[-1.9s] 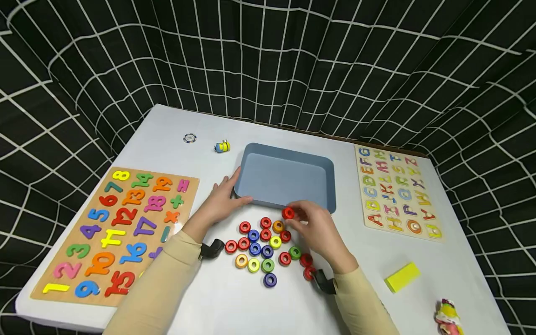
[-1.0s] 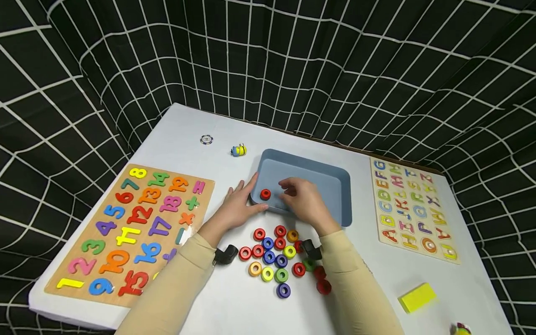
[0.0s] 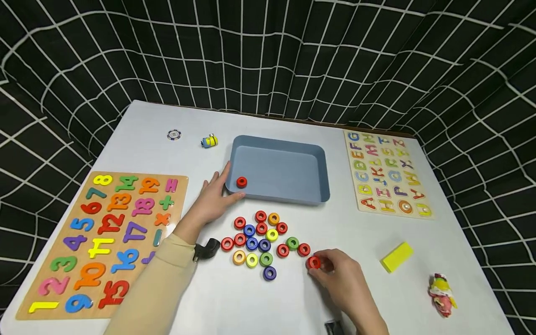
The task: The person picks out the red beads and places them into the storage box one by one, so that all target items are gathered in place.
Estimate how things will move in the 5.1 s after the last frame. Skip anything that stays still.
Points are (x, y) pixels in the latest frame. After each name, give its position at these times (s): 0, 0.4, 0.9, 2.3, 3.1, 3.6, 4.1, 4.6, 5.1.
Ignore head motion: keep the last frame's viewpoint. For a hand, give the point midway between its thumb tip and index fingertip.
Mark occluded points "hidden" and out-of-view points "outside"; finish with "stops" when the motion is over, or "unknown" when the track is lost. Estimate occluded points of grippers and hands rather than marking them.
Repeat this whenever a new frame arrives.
red ring bead: (314, 263) (284, 196) (253, 186) stops
red ring bead: (304, 249) (304, 249) (304, 249) (301, 249) (254, 173) stops
right hand: (317, 263) (288, 199) (259, 184) (304, 250) (257, 172) (268, 173) (291, 244) (290, 253) (294, 247)

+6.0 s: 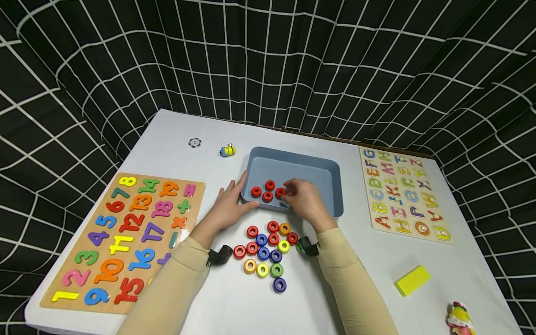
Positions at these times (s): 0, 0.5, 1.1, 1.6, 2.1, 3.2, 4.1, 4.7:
red ring bead: (292, 238) (292, 238) (292, 238) (295, 236) (305, 199) hidden (290, 200) (290, 200)
red ring bead: (273, 226) (273, 226) (273, 226) (273, 226) (273, 226) (273, 226) (272, 223) (305, 196)
right hand: (288, 192) (302, 200) (300, 237) (300, 238) (310, 202) (285, 213) (277, 223) (309, 198)

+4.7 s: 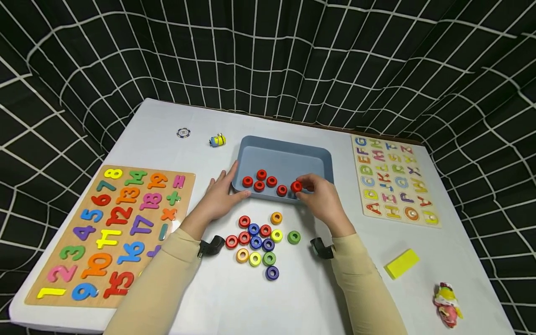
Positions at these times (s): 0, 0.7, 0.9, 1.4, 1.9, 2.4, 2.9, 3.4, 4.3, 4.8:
red ring bead: (265, 231) (265, 231) (265, 231) (265, 231) (266, 230) (293, 185) (286, 177) stops
red ring bead: (244, 221) (244, 221) (244, 221) (244, 221) (244, 221) (244, 221) (244, 221) (244, 221) (244, 224) (282, 190)
right hand: (301, 188) (301, 188) (293, 192) (272, 227) (269, 232) (296, 185) (293, 174) (288, 183) (247, 224) (287, 190)

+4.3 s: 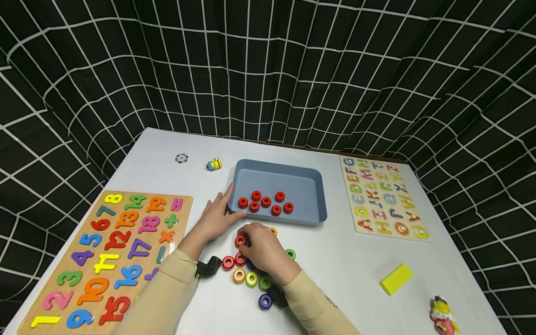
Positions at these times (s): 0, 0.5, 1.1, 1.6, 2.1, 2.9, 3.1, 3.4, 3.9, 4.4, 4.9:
red ring bead: (240, 241) (276, 206) (297, 195) stops
red ring bead: (240, 259) (240, 259) (240, 259) (240, 259) (240, 259) (241, 251) (261, 224) (301, 197) (301, 212) stops
right hand: (243, 240) (280, 205) (302, 193) (302, 194) (264, 223) (245, 254) (266, 227) (303, 199) (308, 205) (291, 208) (233, 261)

